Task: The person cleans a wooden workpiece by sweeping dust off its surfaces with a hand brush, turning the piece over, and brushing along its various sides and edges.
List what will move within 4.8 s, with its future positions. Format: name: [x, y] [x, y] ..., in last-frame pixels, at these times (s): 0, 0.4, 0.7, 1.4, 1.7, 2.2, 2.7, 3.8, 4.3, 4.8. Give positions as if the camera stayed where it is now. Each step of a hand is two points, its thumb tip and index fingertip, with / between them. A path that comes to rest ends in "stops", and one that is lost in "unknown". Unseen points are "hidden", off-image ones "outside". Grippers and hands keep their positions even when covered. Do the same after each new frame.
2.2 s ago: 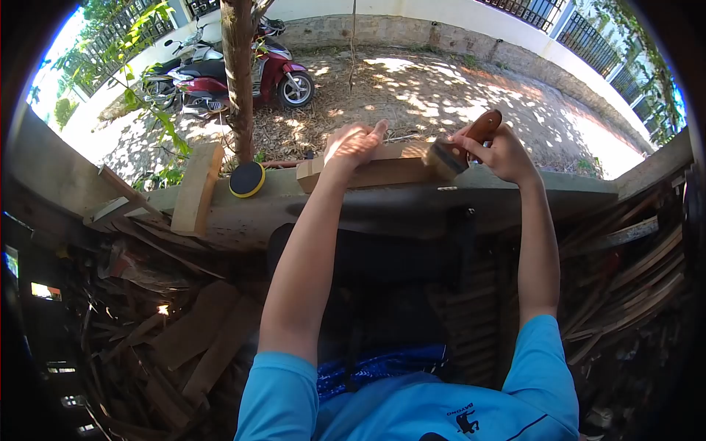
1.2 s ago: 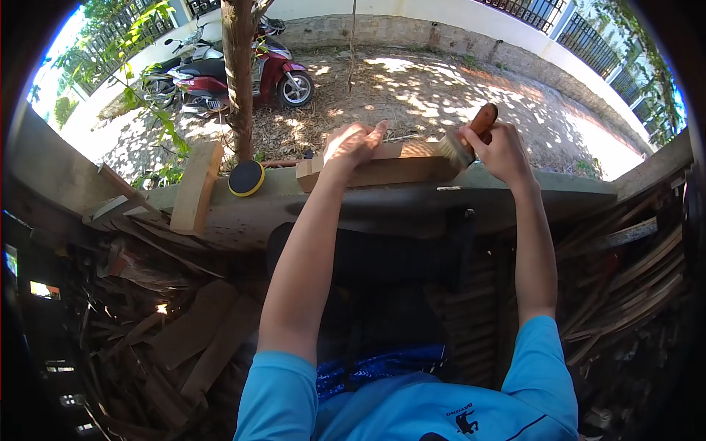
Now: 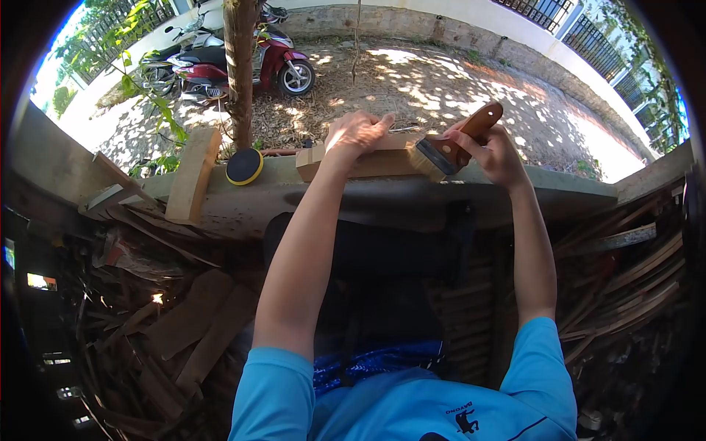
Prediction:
wooden-handled paintbrush: [455, 143] [454, 141] [448, 126] [454, 141] [456, 127] [436, 135] [412, 115] [413, 118] [399, 117] [394, 111]
left hand: [394, 117]/[377, 133] [397, 116]/[374, 134] [397, 116]/[374, 131] [396, 117]/[376, 133] [395, 117]/[376, 132] [387, 113]/[371, 129] [380, 101]/[370, 119] [330, 117]/[326, 137] stops
right hand: [454, 137]/[448, 134] [450, 135]/[448, 135] [446, 132]/[453, 126] [453, 125]/[450, 131] [453, 124]/[452, 123] [436, 127]/[430, 129] [414, 103]/[409, 109] [416, 94]/[412, 106] [402, 90]/[395, 104] [401, 89]/[394, 107]

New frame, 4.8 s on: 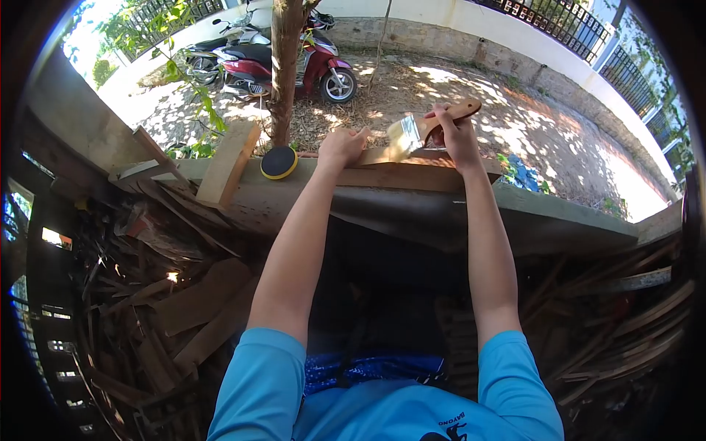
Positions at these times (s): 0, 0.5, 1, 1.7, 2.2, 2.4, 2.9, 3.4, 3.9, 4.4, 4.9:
wooden-handled paintbrush: [426, 127] [427, 136] [433, 138] [433, 142] [428, 128] [436, 145] [427, 128] [429, 142] [411, 139] [413, 142] [341, 133]
long wooden workpiece with slot: [410, 172] [410, 175] [411, 177] [408, 174] [410, 171] [408, 172] [409, 172] [406, 176] [412, 174] [427, 172] [427, 172]
left hand: [365, 132]/[359, 148] [366, 132]/[359, 149] [367, 131]/[359, 148] [367, 132]/[359, 148] [365, 133]/[359, 148] [365, 133]/[359, 147] [365, 133]/[360, 147] [366, 133]/[360, 147] [367, 132]/[360, 147] [403, 148]/[398, 129] [367, 145]/[340, 137]
right hand: [434, 107]/[426, 123] [435, 110]/[428, 126] [437, 109]/[432, 124] [436, 106]/[431, 121] [437, 106]/[431, 127] [438, 109]/[432, 127] [436, 107]/[430, 127] [433, 108]/[429, 130] [413, 127]/[414, 131] [408, 130]/[411, 130] [408, 122]/[420, 143]

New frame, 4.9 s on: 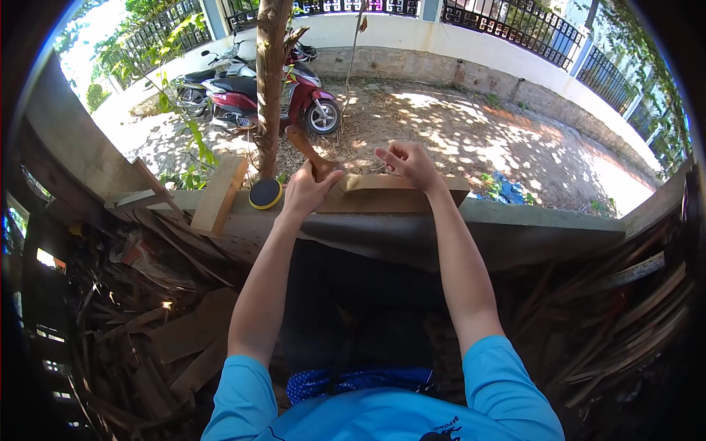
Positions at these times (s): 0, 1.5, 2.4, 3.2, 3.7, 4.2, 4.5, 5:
wooden-handled paintbrush: [319, 164] [376, 162] [378, 194] [329, 189] [317, 178] [325, 187] [316, 181] [333, 187]
left hand: [342, 175]/[318, 168] [383, 176]/[377, 171] [385, 195]/[386, 182] [337, 183]/[335, 170] [334, 187]/[331, 177] [336, 188]/[335, 181] [333, 184]/[329, 182] [344, 192]/[342, 187]
right hand: [376, 151]/[390, 168] [405, 128]/[396, 162] [402, 129]/[397, 163] [391, 136]/[397, 162] stops

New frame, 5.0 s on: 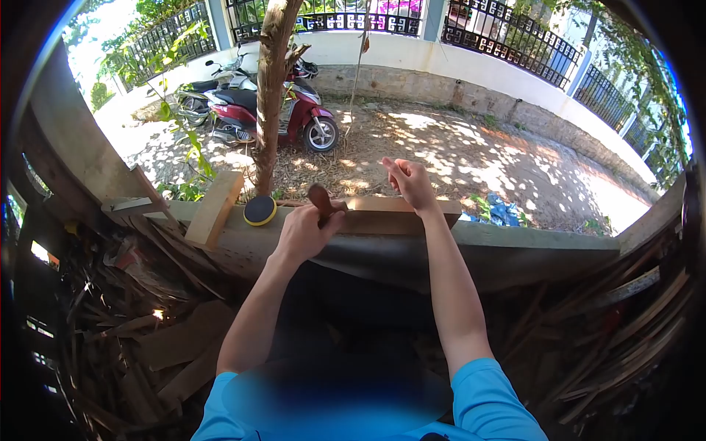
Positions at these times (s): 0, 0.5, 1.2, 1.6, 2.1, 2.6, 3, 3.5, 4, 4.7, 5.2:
wooden-handled paintbrush: [325, 207] [272, 232] [234, 244] [237, 249] [280, 200] [320, 203] [320, 204] [313, 190] [304, 197] [316, 215] [322, 215]
long wooden workpiece with slot: [385, 215] [379, 218] [375, 221] [368, 229] [371, 221] [380, 224] [384, 227] stops
left hand: [336, 213]/[334, 208] [285, 227]/[286, 225] [245, 239]/[251, 231] [247, 242]/[253, 234] [293, 201]/[295, 188] [326, 217]/[329, 210] [327, 209]/[333, 201] [320, 197]/[326, 188] [313, 210]/[308, 203] [326, 225]/[332, 215] [329, 217]/[335, 204]
right hand: [383, 161]/[391, 183] [355, 209]/[363, 194] [355, 231]/[361, 210] [353, 254]/[353, 222] [369, 225]/[375, 196] [387, 202]/[399, 197] [388, 202]/[399, 198] [385, 206]/[400, 202] [387, 204]/[399, 207] stops

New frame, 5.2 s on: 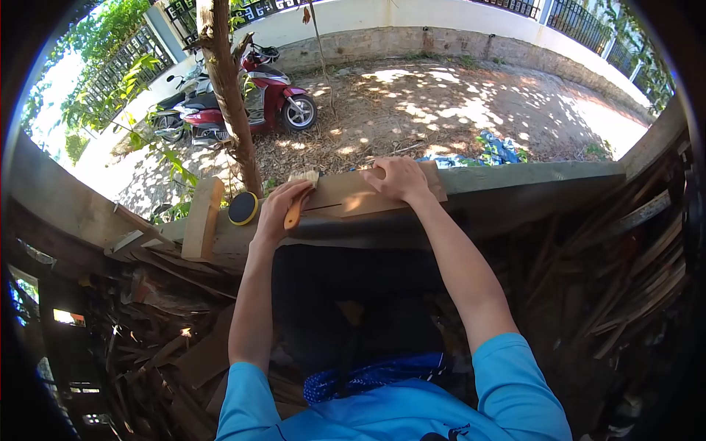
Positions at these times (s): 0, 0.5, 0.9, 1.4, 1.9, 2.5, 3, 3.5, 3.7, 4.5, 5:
wooden-handled paintbrush: [299, 198] [285, 187] [300, 204] [306, 203] [298, 187] [305, 194] [320, 209] [307, 192] [315, 207] [305, 202] [320, 194]
left hand: [306, 198]/[309, 183] [293, 187]/[296, 174] [310, 210]/[314, 200] [306, 212]/[313, 197] [297, 195]/[300, 178] [309, 201]/[309, 195] [323, 219]/[330, 207] [308, 198]/[313, 185] [320, 215]/[320, 208] [311, 205]/[315, 198] [323, 200]/[326, 186]

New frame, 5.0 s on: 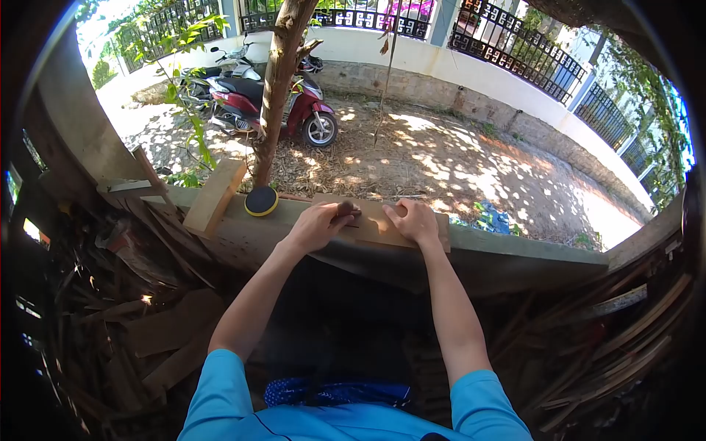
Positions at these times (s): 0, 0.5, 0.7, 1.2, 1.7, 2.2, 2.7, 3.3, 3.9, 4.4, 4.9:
wooden-handled paintbrush: [346, 213] [339, 194] [345, 206] [318, 186] [343, 220] [324, 209] [314, 199] [321, 210] [328, 196] [332, 210] [325, 197]
left hand: [348, 220]/[354, 208] [340, 195]/[347, 184] [348, 213]/[352, 204] [326, 191]/[326, 182] [347, 225]/[345, 219] [327, 211]/[333, 197] [317, 205]/[318, 199] [330, 221]/[329, 216] [333, 203]/[336, 198] [338, 215]/[341, 212] [330, 203]/[335, 196]

